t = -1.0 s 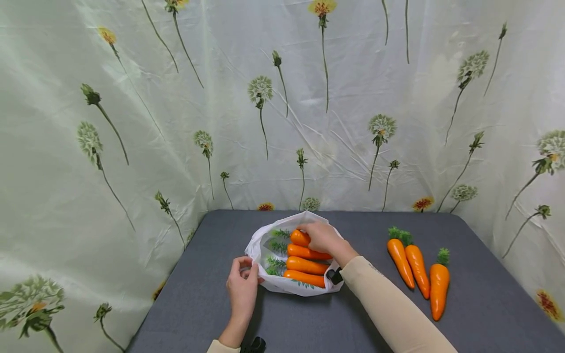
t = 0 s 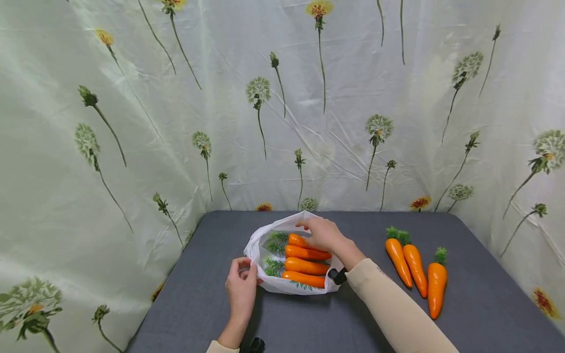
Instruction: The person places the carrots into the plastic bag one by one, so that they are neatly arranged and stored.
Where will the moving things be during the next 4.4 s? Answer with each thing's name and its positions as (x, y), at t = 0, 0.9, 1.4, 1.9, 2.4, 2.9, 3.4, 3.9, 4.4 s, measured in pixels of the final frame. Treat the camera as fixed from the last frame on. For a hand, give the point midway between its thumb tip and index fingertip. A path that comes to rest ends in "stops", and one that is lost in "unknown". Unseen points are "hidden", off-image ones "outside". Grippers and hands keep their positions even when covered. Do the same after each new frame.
right hand: (297, 234) (336, 226) (363, 231) (381, 236) (385, 241) (386, 244) (383, 249) stops

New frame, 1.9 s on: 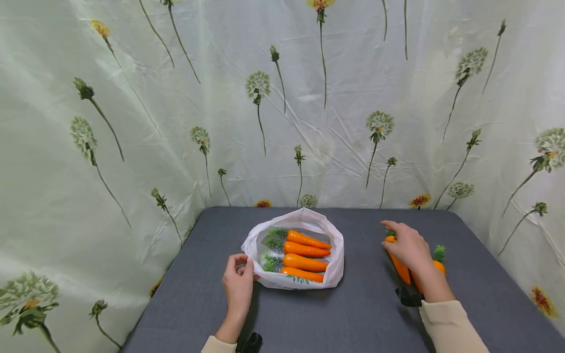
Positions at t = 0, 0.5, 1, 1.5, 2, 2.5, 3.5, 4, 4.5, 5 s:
orange toy carrot: (398, 262) (398, 262) (390, 255) (389, 254) (390, 256) (390, 254) (380, 241) (371, 234) (359, 229) (341, 225)
right hand: (380, 234) (384, 239) (386, 241) (382, 246) (382, 247) (382, 245) (372, 230) (364, 223) (352, 218) (333, 214)

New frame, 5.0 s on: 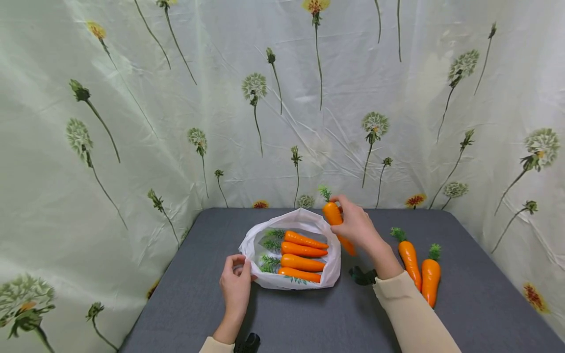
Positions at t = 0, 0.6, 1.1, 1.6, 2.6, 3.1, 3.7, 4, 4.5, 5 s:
orange toy carrot: (337, 225) (320, 218) (311, 229) (308, 239) (310, 243) (315, 244) stops
right hand: (329, 214) (312, 211) (304, 227) (302, 236) (305, 237) (319, 230) (346, 226) (361, 228) (382, 235) (394, 242)

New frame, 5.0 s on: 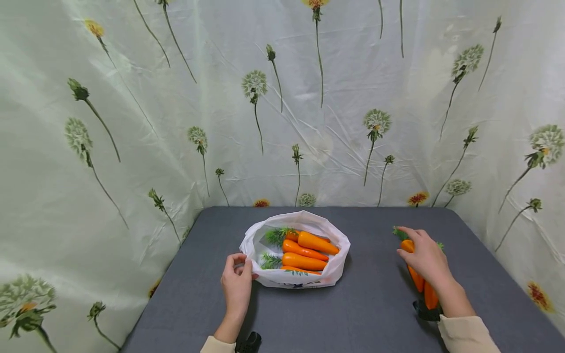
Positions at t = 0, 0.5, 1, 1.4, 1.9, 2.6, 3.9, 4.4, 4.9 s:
orange toy carrot: (412, 266) (410, 264) (404, 262) (400, 262) (398, 262) (396, 260) (386, 249) (370, 240) (355, 231)
right hand: (396, 241) (402, 247) (398, 253) (394, 255) (391, 256) (389, 255) (379, 241) (364, 233) (349, 225)

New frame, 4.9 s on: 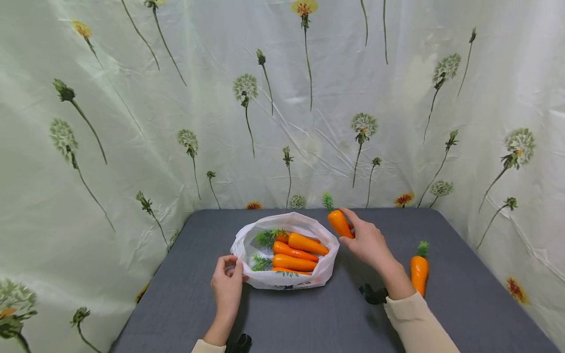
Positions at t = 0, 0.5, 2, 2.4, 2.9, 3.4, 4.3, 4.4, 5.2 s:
orange toy carrot: (343, 229) (326, 224) (305, 251) stops
right hand: (338, 225) (319, 219) (302, 251) (304, 256) (304, 253) (308, 249) (343, 244) (349, 244) (393, 250)

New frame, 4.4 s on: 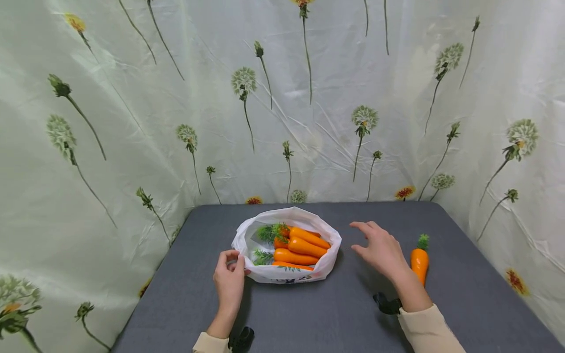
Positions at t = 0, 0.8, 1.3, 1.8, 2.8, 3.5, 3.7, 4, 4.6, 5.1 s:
orange toy carrot: (420, 265) (420, 265) (420, 265) (414, 271) (411, 270) (398, 264) (396, 262) (391, 256) (372, 247) (355, 242)
right hand: (350, 238) (394, 244) (412, 250) (413, 256) (407, 260) (396, 253) (394, 250) (389, 243) (370, 233) (353, 228)

